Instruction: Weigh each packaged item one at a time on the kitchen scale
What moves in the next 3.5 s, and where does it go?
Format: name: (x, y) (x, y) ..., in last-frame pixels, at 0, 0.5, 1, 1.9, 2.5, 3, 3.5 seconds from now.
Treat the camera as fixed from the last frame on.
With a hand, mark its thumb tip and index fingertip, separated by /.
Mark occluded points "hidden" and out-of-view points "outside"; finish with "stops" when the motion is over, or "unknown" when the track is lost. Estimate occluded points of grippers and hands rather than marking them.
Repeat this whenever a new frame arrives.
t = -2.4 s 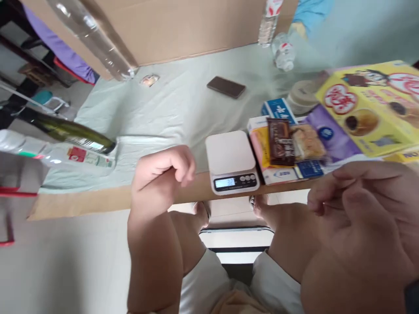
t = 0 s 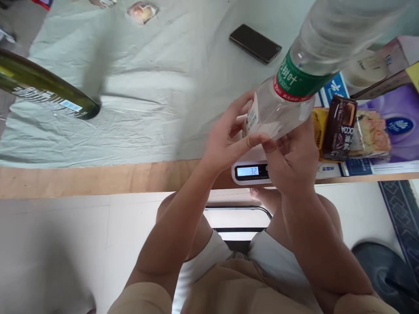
left hand: (267, 137)/(260, 94) (265, 164)/(253, 104) (233, 124)/(237, 125) (230, 143)/(236, 148) (259, 142)/(252, 108) (288, 140)/(279, 106) (292, 138)/(277, 95)
right hand: (255, 142)/(279, 103) (286, 162)/(326, 125) unknown

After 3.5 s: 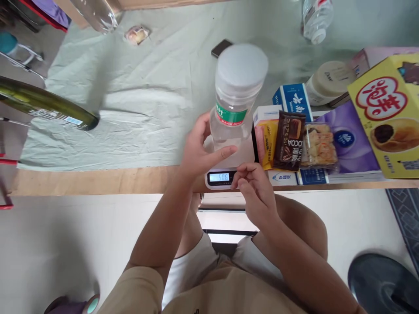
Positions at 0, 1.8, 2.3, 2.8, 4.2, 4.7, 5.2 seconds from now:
clear bottle with green label: (231, 122) (325, 16) (326, 25) hidden hidden (260, 38) (260, 38)
dark green spray bottle: (39, 105) (39, 105) (39, 105) (39, 105) (109, 70) (245, 109) (222, 103)
left hand: (237, 154)/(225, 116) (306, 66)/(298, 32) (318, 68)/(306, 40) (102, 99)/(112, 116) (131, 143)/(124, 101) (230, 152)/(227, 120) (205, 154)/(217, 110)

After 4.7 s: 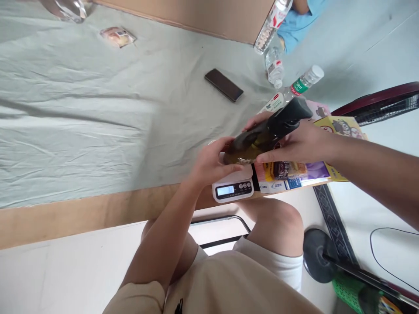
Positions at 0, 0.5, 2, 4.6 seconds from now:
dark green spray bottle: (262, 138) (270, 139) (265, 141) (259, 105)
left hand: (247, 169)/(238, 142) (236, 173)/(233, 134) (244, 168)/(240, 142) (271, 167)/(265, 160)
right hand: (254, 161)/(241, 131) (286, 182)/(276, 124) (275, 136)/(281, 125) (320, 172)/(311, 162)

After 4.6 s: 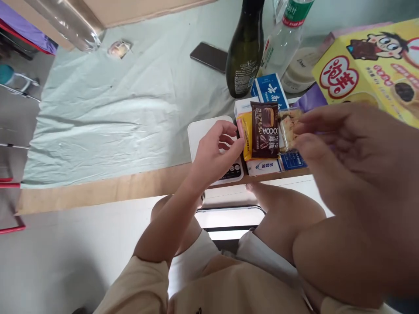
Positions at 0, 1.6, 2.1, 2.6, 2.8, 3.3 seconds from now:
brown cocoa biscuit packet: (265, 130) (220, 115) (206, 145) (200, 150) (200, 150) (203, 148)
left hand: (242, 143)/(236, 136) (233, 134)/(207, 113) (210, 146)/(198, 143) (196, 133)/(183, 154) (192, 134)/(193, 146) (200, 145)/(204, 145)
right hand: (294, 140)/(290, 127) (218, 162)/(213, 136) (199, 171)/(205, 139) unknown

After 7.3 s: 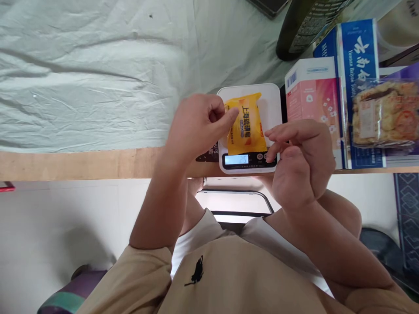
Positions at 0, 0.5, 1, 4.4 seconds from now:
clear-wrapped pastry: (386, 114) (386, 114) (386, 114) (275, 90)
left hand: (234, 111)/(218, 129) (221, 80)/(213, 110) (233, 104)/(234, 107) (261, 100)/(248, 75)

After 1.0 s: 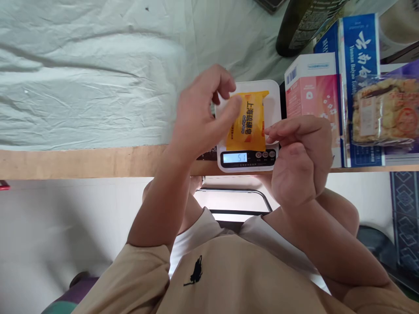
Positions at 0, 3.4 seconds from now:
clear-wrapped pastry: (386, 112) (275, 86)
left hand: (232, 101)/(233, 103) (260, 97)/(247, 70)

